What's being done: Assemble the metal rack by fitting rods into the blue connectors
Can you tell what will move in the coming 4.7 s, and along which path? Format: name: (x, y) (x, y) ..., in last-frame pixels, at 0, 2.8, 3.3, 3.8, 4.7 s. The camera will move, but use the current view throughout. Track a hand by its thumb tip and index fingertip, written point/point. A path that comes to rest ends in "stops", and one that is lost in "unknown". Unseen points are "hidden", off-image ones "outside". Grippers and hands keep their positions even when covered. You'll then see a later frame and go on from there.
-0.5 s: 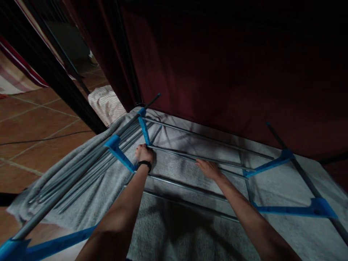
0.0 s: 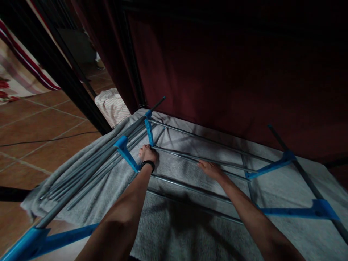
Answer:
gray metal rod: (200, 162) (208, 185) (190, 202) (180, 221) (174, 226)
right hand: (199, 164)/(198, 165) (197, 189)/(189, 182) (166, 205)/(165, 197) (177, 227)/(178, 219) (208, 210)/(202, 201)

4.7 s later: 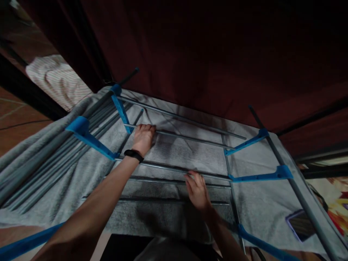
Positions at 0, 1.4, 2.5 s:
left hand: (152, 134)/(156, 130) (133, 134)/(133, 127) (130, 123)/(128, 127)
right hand: (190, 182)/(184, 176) (184, 140)/(181, 136) (184, 139)/(180, 134)

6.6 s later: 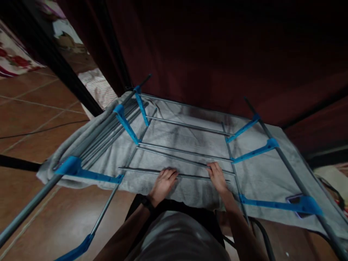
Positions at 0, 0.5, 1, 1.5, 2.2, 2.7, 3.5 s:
gray metal rod: (177, 175) (177, 165) (171, 157) (175, 145) (179, 138) (177, 132) (185, 135)
left hand: (175, 180)/(180, 175) (172, 169)/(181, 165) (177, 161)/(186, 156) (183, 146)/(189, 143) (187, 140)/(191, 137) (186, 135)/(191, 133) (185, 136)/(191, 134)
right hand: (208, 169)/(206, 167) (208, 170)/(204, 166) (206, 159)/(202, 156) (206, 143)/(203, 141) (209, 141)/(205, 138) (230, 144)/(229, 141) (226, 145)/(229, 141)

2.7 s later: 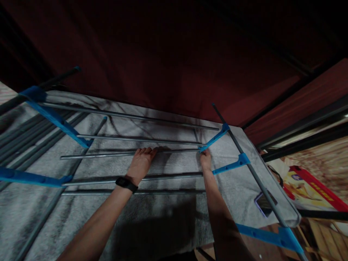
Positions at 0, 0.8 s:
gray metal rod: (139, 152) (151, 153)

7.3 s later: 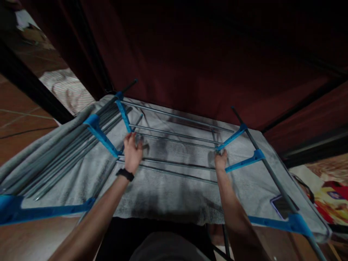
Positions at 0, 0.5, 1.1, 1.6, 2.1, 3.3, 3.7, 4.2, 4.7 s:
left hand: (141, 143)/(138, 136) (153, 190)/(154, 179) (153, 189)/(153, 178) (152, 189)/(154, 178) (151, 177)/(160, 171) (164, 143)/(167, 138) (181, 137)/(183, 135) (180, 138)/(182, 136) (131, 122)/(128, 117)

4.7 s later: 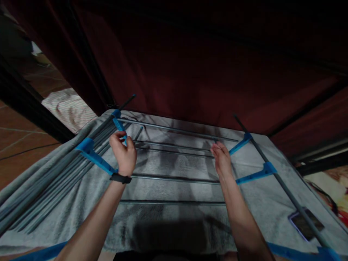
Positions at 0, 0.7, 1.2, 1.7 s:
gray metal rod: (179, 130) (172, 128) stops
left hand: (130, 139)/(127, 135) (190, 136)/(192, 130) (190, 132)/(192, 130) (189, 132)/(192, 129)
right hand: (216, 149)/(218, 145) (264, 122)/(260, 121) unknown

